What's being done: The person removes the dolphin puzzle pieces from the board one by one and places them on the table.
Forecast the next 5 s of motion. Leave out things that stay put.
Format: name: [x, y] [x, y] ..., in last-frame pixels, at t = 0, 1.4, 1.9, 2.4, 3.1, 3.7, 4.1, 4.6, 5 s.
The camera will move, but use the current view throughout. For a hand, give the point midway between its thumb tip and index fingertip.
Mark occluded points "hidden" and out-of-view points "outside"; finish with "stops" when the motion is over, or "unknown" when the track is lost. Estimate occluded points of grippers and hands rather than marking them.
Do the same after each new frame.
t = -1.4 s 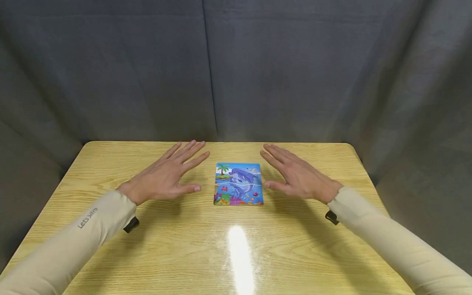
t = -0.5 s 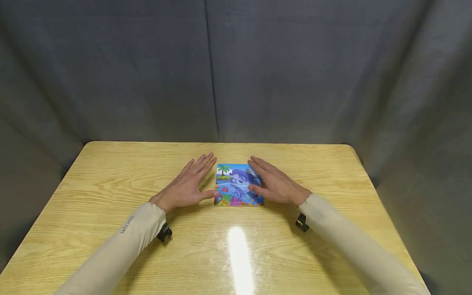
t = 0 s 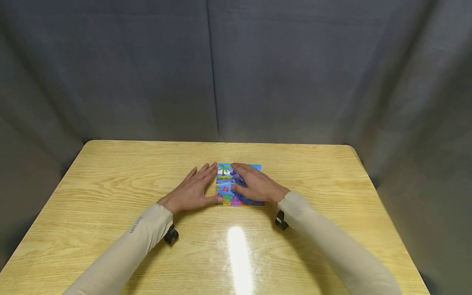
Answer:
palm tree puzzle piece: [226, 171] [224, 171] [225, 172] [225, 171] [225, 170] [229, 167] [242, 166] [255, 163] [269, 162]
right hand: [233, 173] [228, 172] [228, 172] [227, 170] [226, 168] [231, 163] [242, 162] [256, 159] [268, 159]

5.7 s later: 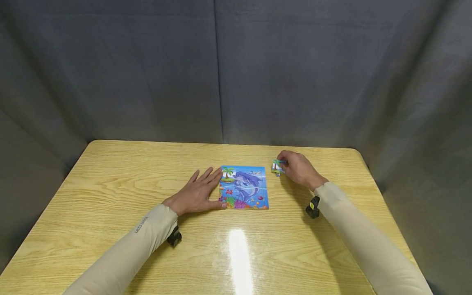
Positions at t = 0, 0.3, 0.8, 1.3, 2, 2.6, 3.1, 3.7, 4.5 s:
right hand: [277, 161] [277, 161] [277, 162] [277, 162] [268, 163] [253, 171] [249, 175] stops

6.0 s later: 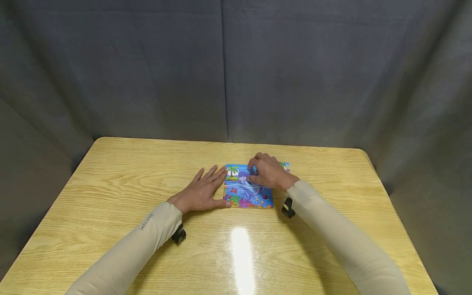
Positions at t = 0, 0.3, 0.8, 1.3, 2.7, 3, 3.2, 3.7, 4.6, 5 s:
dolphin head puzzle piece: [246, 174] [246, 174] [246, 175] [249, 175] [280, 172] [288, 171] [293, 171] [302, 170] stops
right hand: [248, 173] [248, 173] [250, 173] [253, 173] [282, 170] [289, 169] [293, 169] [302, 169] [300, 165] [300, 165]

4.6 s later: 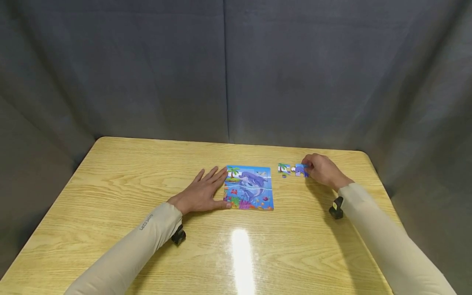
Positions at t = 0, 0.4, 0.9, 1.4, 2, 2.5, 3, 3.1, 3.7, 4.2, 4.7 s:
right hand: [301, 166] [300, 167] [302, 167] [286, 165] [268, 174] [262, 175] [261, 175] [261, 175] [262, 174] [262, 174] [261, 169]

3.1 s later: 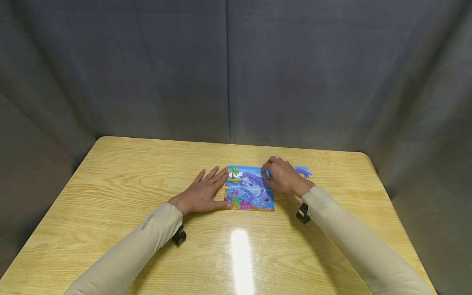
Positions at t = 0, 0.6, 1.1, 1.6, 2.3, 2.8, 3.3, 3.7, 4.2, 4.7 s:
sky and dolphin back puzzle piece: [263, 177] [262, 176] [261, 175] [262, 175] [267, 177] [285, 173] [304, 173] [315, 175] [319, 177] [319, 176]
right hand: [262, 175] [263, 175] [262, 174] [262, 170] [267, 169] [285, 167] [302, 167] [313, 169] stops

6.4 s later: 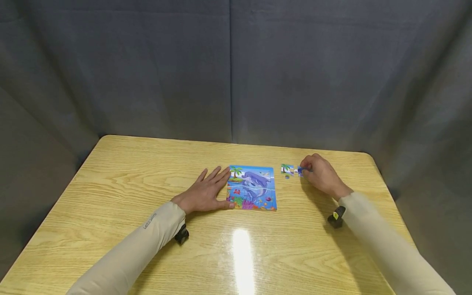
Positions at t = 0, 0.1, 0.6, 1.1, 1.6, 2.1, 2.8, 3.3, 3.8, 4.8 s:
red fish puzzle piece: [237, 188] [237, 188] [237, 188] [237, 188] [237, 188] [238, 188] [238, 188] [237, 188] [237, 188] [248, 181]
right hand: [299, 168] [292, 168] [266, 172] [250, 182] [245, 183] [242, 184] [242, 183] [242, 182] [243, 189] [250, 180]

